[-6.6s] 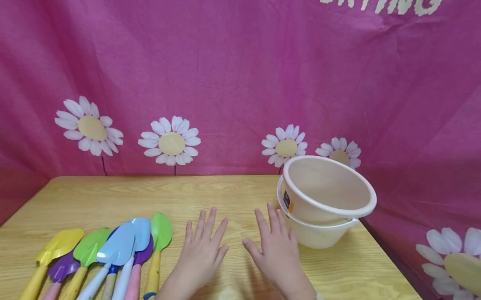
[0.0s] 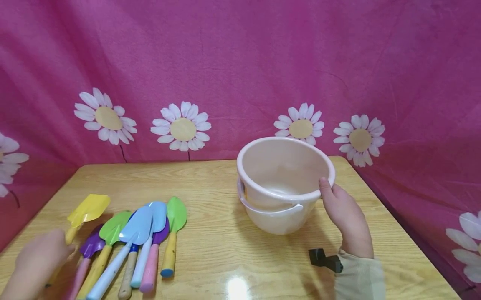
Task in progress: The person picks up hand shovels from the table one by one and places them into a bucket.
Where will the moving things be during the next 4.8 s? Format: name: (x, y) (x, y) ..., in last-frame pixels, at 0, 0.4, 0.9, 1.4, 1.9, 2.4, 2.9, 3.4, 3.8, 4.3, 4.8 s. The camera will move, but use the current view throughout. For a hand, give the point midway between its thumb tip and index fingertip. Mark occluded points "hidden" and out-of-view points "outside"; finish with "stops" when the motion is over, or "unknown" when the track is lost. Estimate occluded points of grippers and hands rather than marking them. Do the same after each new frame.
yellow shovel with yellow handle: (73, 228) (90, 214) (109, 199) (157, 170) (208, 154) (239, 168) (259, 182) (257, 182) (282, 186) stops
left hand: (82, 245) (94, 231) (109, 217) (151, 183) (198, 164) (231, 173) (257, 173) (254, 175) (245, 177) (218, 185) (174, 203)

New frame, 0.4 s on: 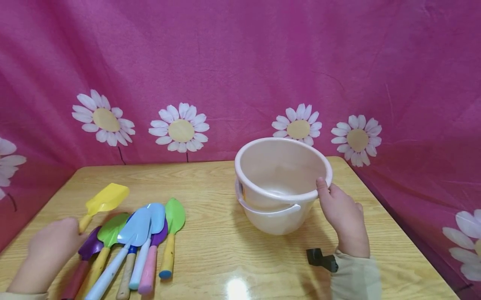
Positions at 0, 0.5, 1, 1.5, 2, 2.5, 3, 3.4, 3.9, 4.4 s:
yellow shovel with yellow handle: (88, 216) (107, 201) (155, 171) (206, 155) (237, 168) (257, 183) (255, 183) (280, 187) stops
left hand: (92, 233) (107, 219) (149, 185) (196, 165) (229, 174) (255, 174) (252, 175) (243, 177) (216, 186) (173, 205)

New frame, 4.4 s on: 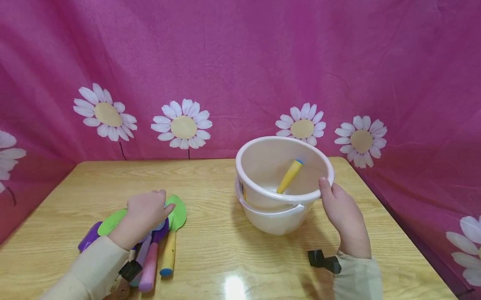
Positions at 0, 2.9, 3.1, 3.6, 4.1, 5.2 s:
green shovel with yellow handle: (107, 228) hidden (109, 215) (128, 190) (162, 173) (233, 166)

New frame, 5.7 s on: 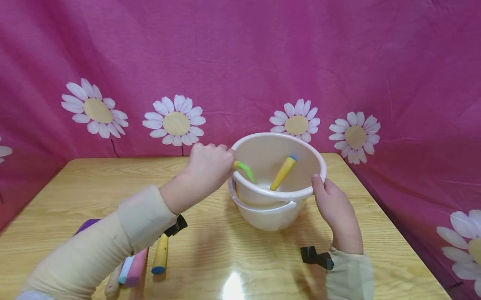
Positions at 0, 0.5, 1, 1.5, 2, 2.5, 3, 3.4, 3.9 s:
green shovel with yellow handle: (235, 164) (252, 176) (248, 175) (264, 176) stops
light blue pointed shovel: (117, 244) (117, 244) (117, 244) (117, 244) (117, 244) (117, 244) (117, 243) (117, 242) (117, 223)
left hand: (232, 164) (248, 168) (244, 168) (198, 186) (150, 217) unknown

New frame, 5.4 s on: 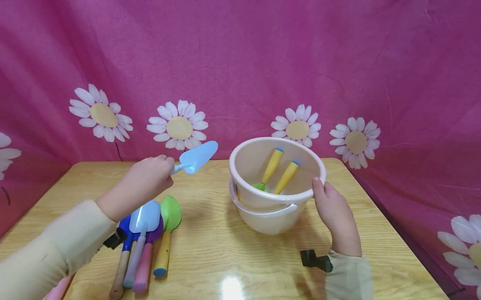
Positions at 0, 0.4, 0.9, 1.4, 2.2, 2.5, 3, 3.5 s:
light blue pointed shovel: (179, 167) (205, 158) (238, 163) (244, 173) (260, 181) stops
left hand: (176, 175) (199, 162) (231, 159) (236, 153) (231, 167) (221, 177) (200, 176) (183, 182)

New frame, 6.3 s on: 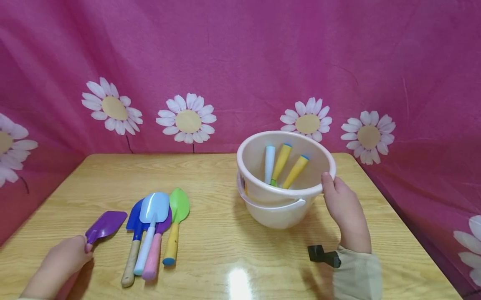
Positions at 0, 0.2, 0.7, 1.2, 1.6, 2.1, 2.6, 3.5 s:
purple shovel with pink handle: hidden (93, 236) (98, 206) (112, 193) (131, 179) (161, 162) (188, 152) (232, 155)

